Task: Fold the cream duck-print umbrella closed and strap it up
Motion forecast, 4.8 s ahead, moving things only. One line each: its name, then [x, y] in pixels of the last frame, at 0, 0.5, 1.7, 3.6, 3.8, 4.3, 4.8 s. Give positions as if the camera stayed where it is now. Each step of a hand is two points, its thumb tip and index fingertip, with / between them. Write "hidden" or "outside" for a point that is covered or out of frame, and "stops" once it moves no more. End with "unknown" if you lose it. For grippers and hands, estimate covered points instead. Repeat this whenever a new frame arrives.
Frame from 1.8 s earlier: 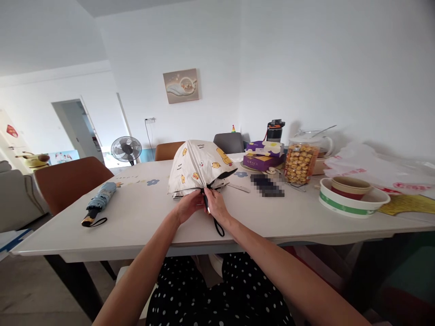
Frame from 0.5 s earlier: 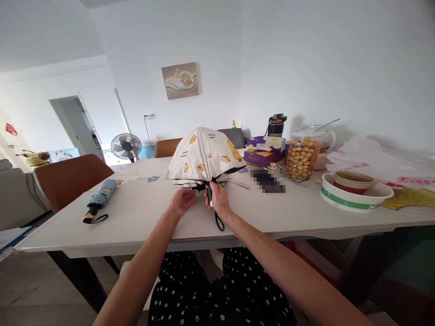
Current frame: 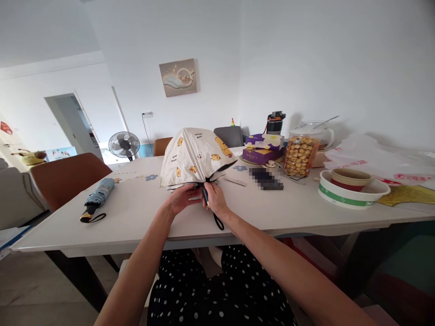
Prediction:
cream duck-print umbrella: [197, 160] [198, 161] [196, 158] [191, 166] [192, 162] [193, 158] [188, 168]
left hand: [194, 185]/[197, 186] [204, 186]/[206, 191] [188, 184]/[188, 184] unknown
right hand: [206, 183]/[204, 192] [203, 183]/[203, 191] [204, 182]/[203, 192] [202, 188]/[198, 186] [199, 188]/[198, 181] [215, 179]/[215, 177] [199, 196]/[191, 187]

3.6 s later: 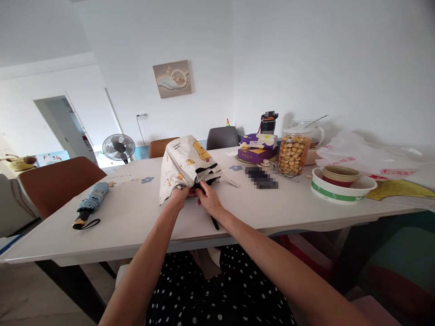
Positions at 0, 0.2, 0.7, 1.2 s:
right hand: [198, 189]/[194, 186] [195, 189]/[194, 182] [210, 179]/[211, 177] [195, 197]/[187, 188]

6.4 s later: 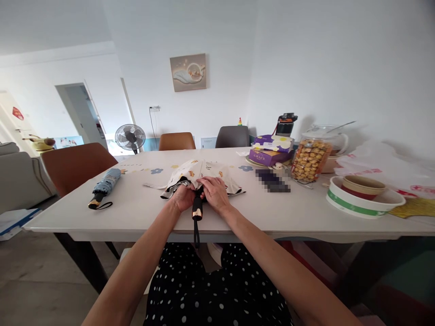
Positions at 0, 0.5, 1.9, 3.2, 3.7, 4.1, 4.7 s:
cream duck-print umbrella: [198, 177] [198, 174] [194, 167] [194, 171] [194, 170] [193, 166] [196, 171]
left hand: [196, 190]/[202, 180] [196, 178]/[202, 178] [193, 184]/[191, 181] [194, 182]/[192, 178] [195, 179]/[196, 179] [190, 180]/[195, 179] [202, 189]/[202, 191]
right hand: [206, 185]/[197, 180] [213, 183]/[201, 181] [226, 175]/[226, 177] [223, 176]/[223, 178] [208, 143]/[209, 146] [185, 154]/[186, 157] [180, 157]/[180, 161]

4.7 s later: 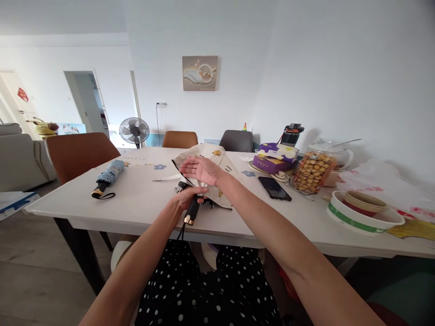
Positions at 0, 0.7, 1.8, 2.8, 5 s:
cream duck-print umbrella: [203, 171] [184, 170] [195, 164] [195, 164] [189, 167]
left hand: [207, 189]/[206, 191] [186, 178]/[188, 176] [193, 179]/[195, 181] [198, 179]/[196, 186] [195, 175]/[191, 176]
right hand: [189, 155]/[188, 160] [220, 167]/[222, 168] unknown

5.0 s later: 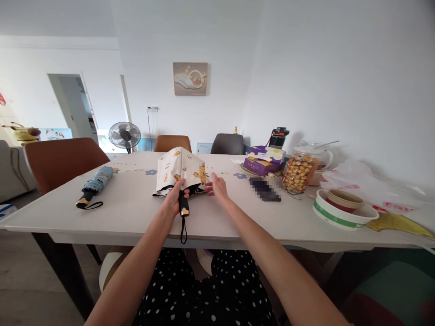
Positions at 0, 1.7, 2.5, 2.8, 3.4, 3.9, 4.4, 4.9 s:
cream duck-print umbrella: [181, 172] [195, 170] [190, 166] [189, 167] [192, 167] [196, 174] [205, 178] [205, 178]
left hand: [187, 179]/[183, 180] [199, 178]/[195, 179] [192, 175]/[189, 176] [192, 175]/[189, 177] [192, 182]/[190, 182] [194, 186]/[191, 187] [198, 186]/[193, 190] [194, 184]/[197, 187]

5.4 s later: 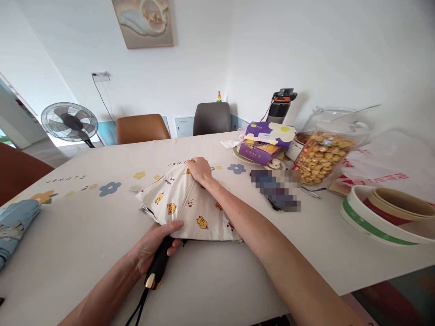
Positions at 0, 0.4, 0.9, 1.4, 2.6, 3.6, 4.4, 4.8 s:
cream duck-print umbrella: [186, 203] [174, 192] [160, 185] [154, 184] [156, 193] [166, 191] [161, 186] [160, 185]
left hand: [184, 220]/[181, 218] [171, 211]/[166, 208] [161, 207]/[155, 203] [156, 204]/[151, 200] [163, 207]/[164, 212] [164, 205]/[166, 216] [159, 204]/[158, 207] [158, 203]/[154, 205]
right hand: [189, 163]/[195, 168] [200, 150]/[203, 162] [207, 172]/[205, 177] [190, 189]/[201, 197] [144, 150]/[153, 167] [166, 136]/[167, 130] [194, 166]/[197, 174] [194, 169]/[199, 173]

